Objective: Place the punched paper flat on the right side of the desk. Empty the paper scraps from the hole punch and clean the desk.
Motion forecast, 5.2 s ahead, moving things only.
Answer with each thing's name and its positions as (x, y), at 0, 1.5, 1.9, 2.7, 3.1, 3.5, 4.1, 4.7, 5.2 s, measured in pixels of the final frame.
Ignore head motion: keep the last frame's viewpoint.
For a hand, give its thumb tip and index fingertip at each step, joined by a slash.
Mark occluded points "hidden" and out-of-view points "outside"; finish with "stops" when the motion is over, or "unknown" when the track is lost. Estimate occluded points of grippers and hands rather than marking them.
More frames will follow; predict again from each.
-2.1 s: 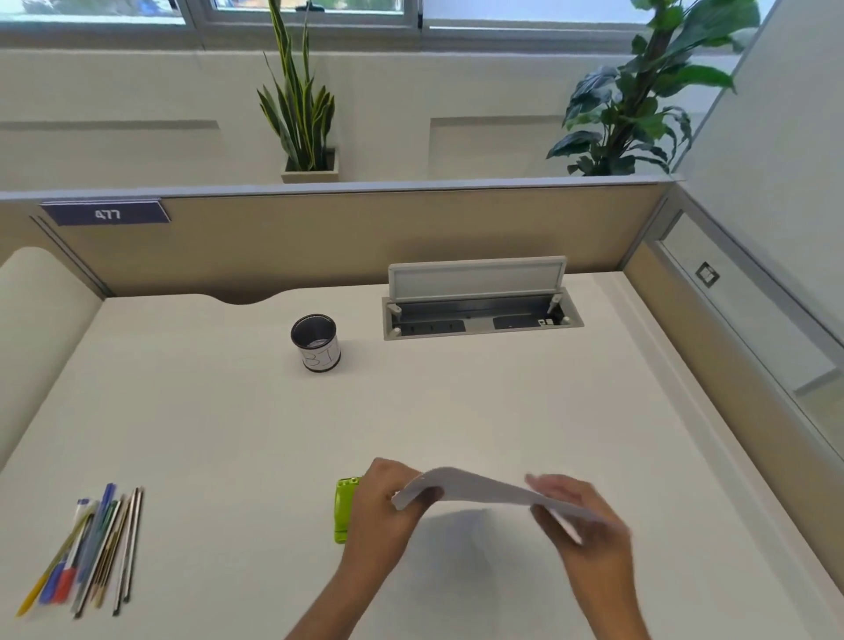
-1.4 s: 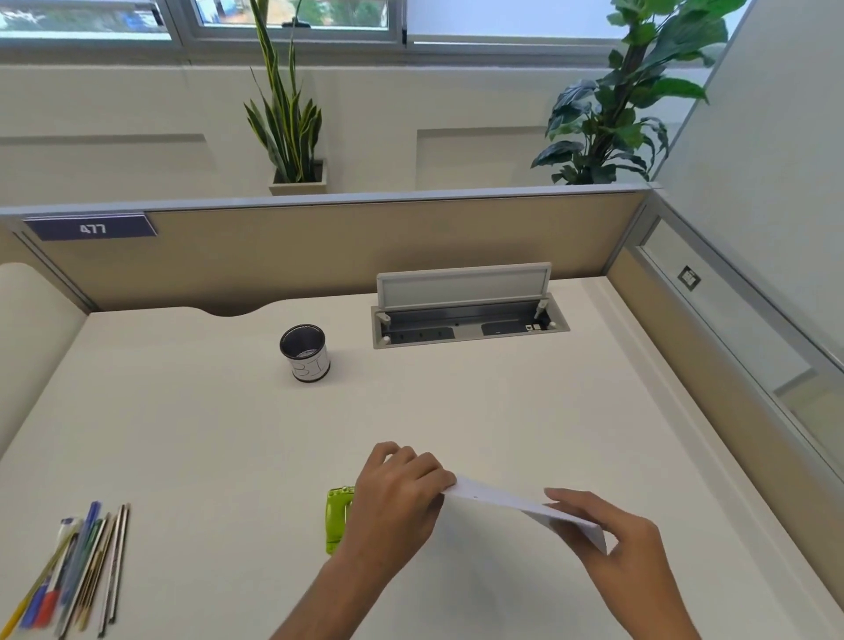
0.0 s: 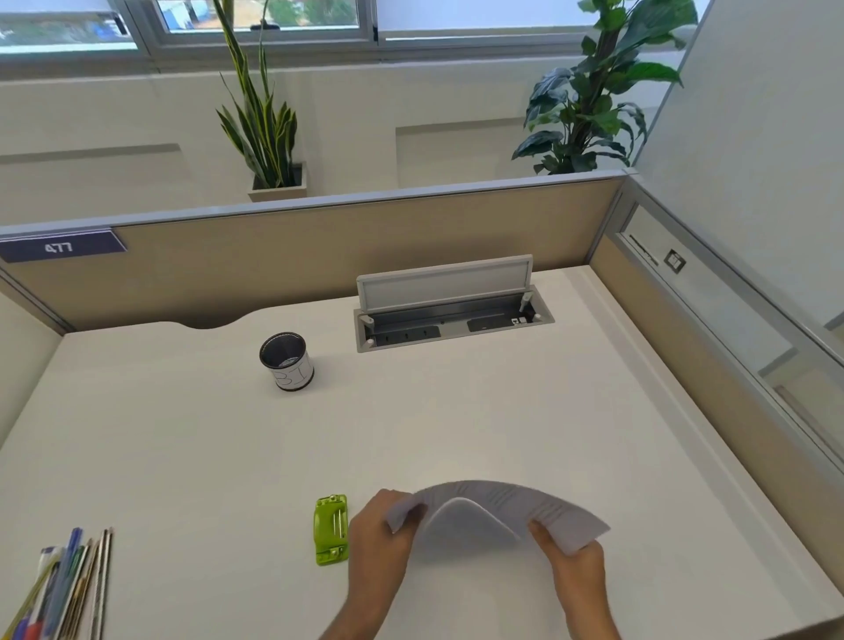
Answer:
printed white paper: (491, 509) (427, 532) (466, 546) (581, 488) (574, 478) stops
left hand: (421, 508)/(422, 512) (367, 501)/(370, 506) (397, 511)/(395, 503) (520, 471)/(519, 476) (523, 468)/(523, 473) (524, 475)/(522, 479) (527, 481)/(513, 487) (512, 485)/(500, 495) (386, 521)/(373, 505)
right hand: (530, 529)/(538, 523) (487, 517)/(481, 495) (526, 527)/(527, 517) (626, 450)/(630, 438) (617, 453)/(625, 449) (613, 458)/(625, 455) (610, 461)/(633, 467) (597, 444)/(634, 470) (433, 514)/(462, 538)

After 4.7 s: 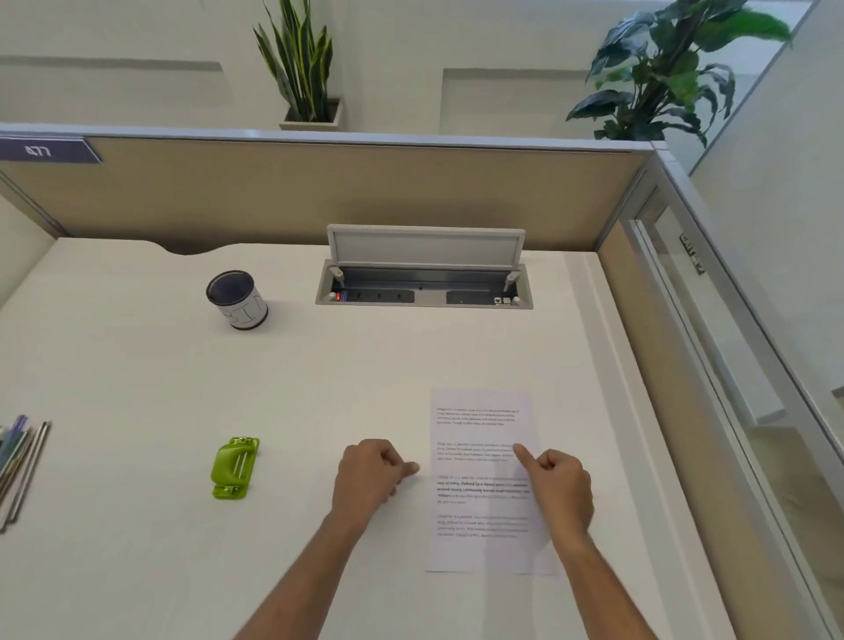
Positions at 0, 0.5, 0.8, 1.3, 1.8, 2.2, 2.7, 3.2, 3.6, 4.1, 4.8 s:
green hole punch: (235, 467) (232, 468) (230, 468) (236, 467) (231, 466) (218, 451) (163, 462) (168, 473) (180, 474) stops
left hand: (415, 469)/(398, 476) (275, 474)/(267, 456) (224, 500)/(222, 440) (219, 517)/(240, 442) (218, 501)/(236, 442) (212, 483)/(219, 426) (159, 499)/(160, 437) (155, 505)/(181, 445) (176, 504)/(202, 442) (180, 509)/(186, 438) (186, 505)/(179, 423)
right hand: (517, 448)/(545, 484) (316, 479)/(341, 509) (255, 488)/(273, 506) (237, 502)/(254, 485) (235, 504)/(250, 487) (222, 482)/(244, 484) (232, 506)/(243, 483) (218, 480)/(240, 443) (228, 460)/(240, 459) (230, 463)/(238, 447) (239, 450)/(243, 454)

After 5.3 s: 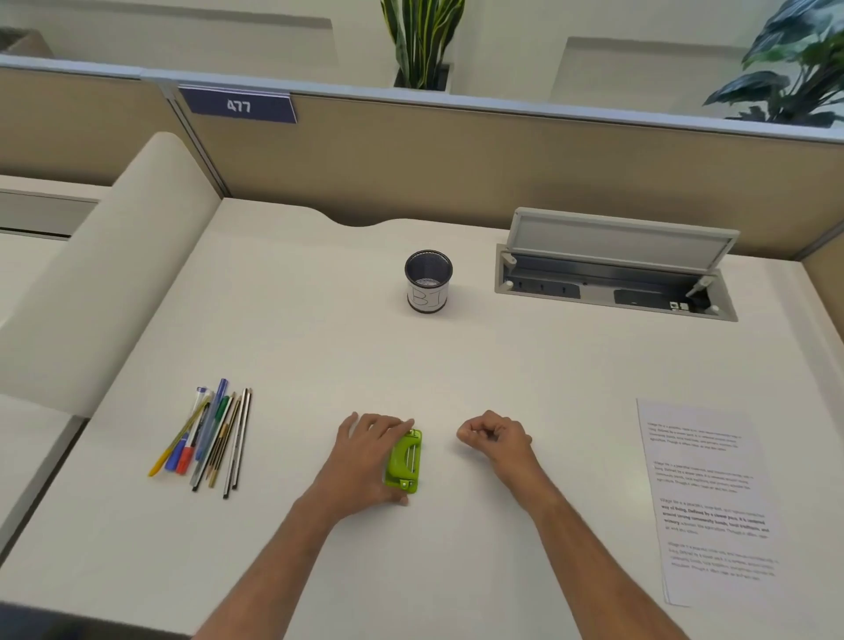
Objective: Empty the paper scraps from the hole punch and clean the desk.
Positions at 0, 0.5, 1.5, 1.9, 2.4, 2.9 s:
green hole punch: (405, 461) (338, 449) (271, 433) stops
left hand: (411, 506)/(412, 426) (347, 490)/(344, 421) (311, 461)/(295, 379) (388, 362)/(375, 324) (432, 413)/(398, 345) (429, 413)/(397, 346)
right hand: (459, 428)/(464, 434) (415, 441)/(423, 448) (326, 424)/(329, 426) (405, 318)/(407, 319) (433, 262)/(433, 267) (436, 265)/(433, 266)

